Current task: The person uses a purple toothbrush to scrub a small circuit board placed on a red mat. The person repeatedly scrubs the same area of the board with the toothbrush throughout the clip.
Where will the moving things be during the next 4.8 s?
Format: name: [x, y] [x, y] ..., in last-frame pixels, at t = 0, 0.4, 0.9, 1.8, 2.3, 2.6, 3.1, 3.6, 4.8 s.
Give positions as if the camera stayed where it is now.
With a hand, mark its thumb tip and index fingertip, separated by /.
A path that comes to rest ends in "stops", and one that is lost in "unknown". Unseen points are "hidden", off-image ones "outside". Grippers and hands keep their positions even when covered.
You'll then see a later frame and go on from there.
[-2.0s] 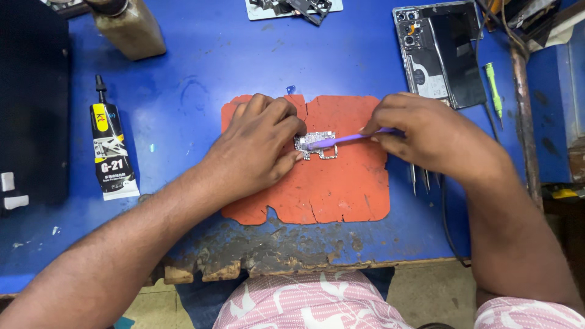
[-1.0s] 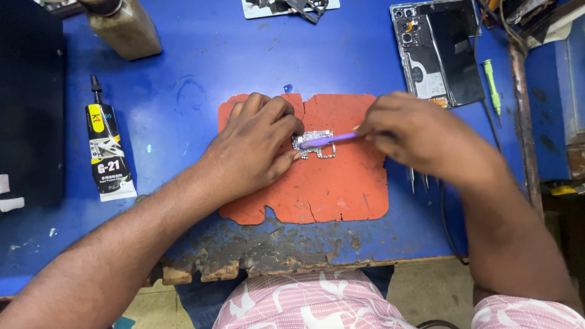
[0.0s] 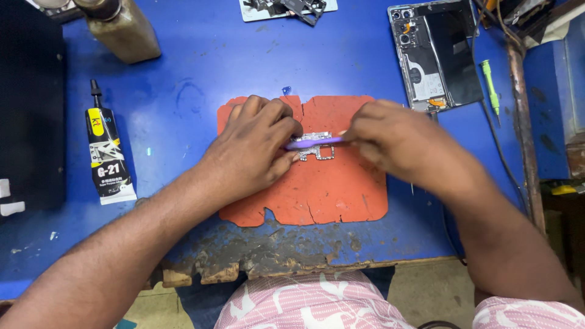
purple toothbrush: [324, 141] [335, 136] [328, 134] [336, 134] [322, 135] [330, 134] [322, 138] [329, 138] [322, 141]

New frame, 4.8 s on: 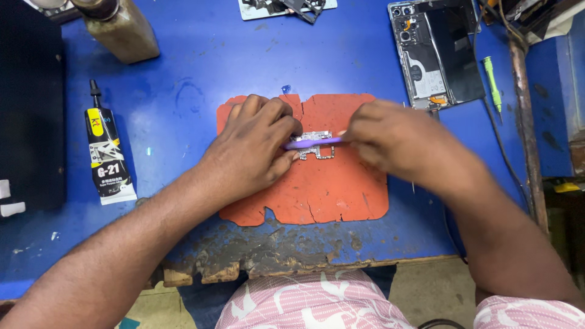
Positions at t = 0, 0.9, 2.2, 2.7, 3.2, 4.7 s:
purple toothbrush: [323, 141] [325, 140] [342, 133] [318, 140] [338, 133] [321, 138]

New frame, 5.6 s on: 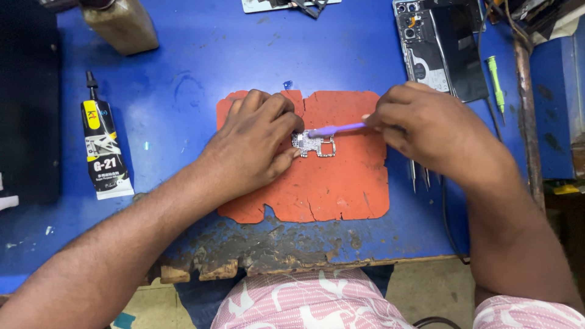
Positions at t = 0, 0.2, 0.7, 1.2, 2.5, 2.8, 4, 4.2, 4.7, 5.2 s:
purple toothbrush: [346, 128] [320, 138] [344, 130] [318, 138] [326, 132] [337, 129] [319, 137] [335, 133] [321, 140] [336, 137]

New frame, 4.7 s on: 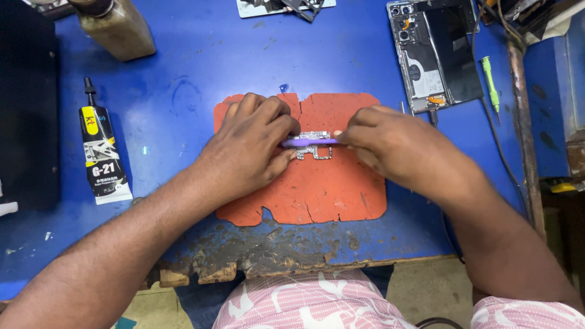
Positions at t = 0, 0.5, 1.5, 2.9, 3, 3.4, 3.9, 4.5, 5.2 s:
purple toothbrush: [319, 142] [334, 139] [332, 138] [334, 136] [327, 137] [319, 142] [326, 139] [314, 142] [317, 139]

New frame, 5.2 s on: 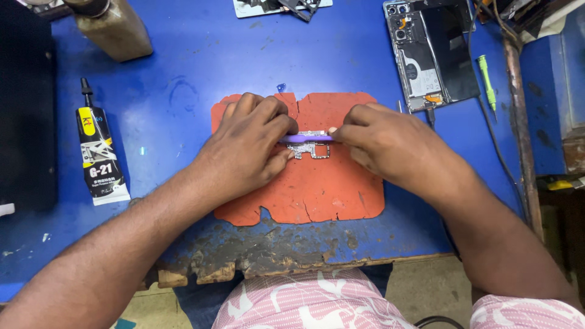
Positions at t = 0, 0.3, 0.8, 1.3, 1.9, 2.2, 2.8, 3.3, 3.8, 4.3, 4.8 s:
purple toothbrush: [314, 138] [315, 137] [361, 93] [348, 70] [327, 129] [322, 130] [329, 130] [311, 137] [323, 133] [328, 134] [314, 142]
right hand: [357, 147]/[344, 136] [353, 148]/[339, 133] [382, 106]/[383, 95] [357, 80]/[362, 77] [344, 117]/[360, 106] [341, 124]/[358, 111] [336, 126]/[355, 113] [335, 128]/[355, 115] [338, 128]/[357, 116] [338, 132]/[356, 119] [336, 138]/[360, 123]

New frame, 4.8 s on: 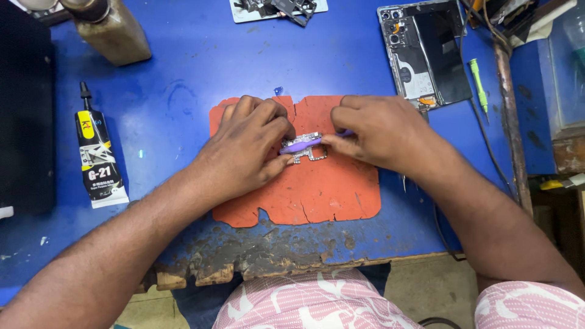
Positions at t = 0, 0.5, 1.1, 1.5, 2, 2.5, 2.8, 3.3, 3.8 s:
purple toothbrush: [311, 143] [329, 130] [316, 138] [323, 134] [317, 138] [319, 139] [313, 141] [328, 135] [315, 141]
right hand: [332, 140]/[355, 124] [340, 134]/[355, 122] [335, 140]/[352, 126] [336, 140]/[343, 125] [336, 138]/[351, 126] [337, 141]/[351, 128] [332, 140]/[346, 128] [341, 141]/[353, 128] [336, 141]/[351, 127]

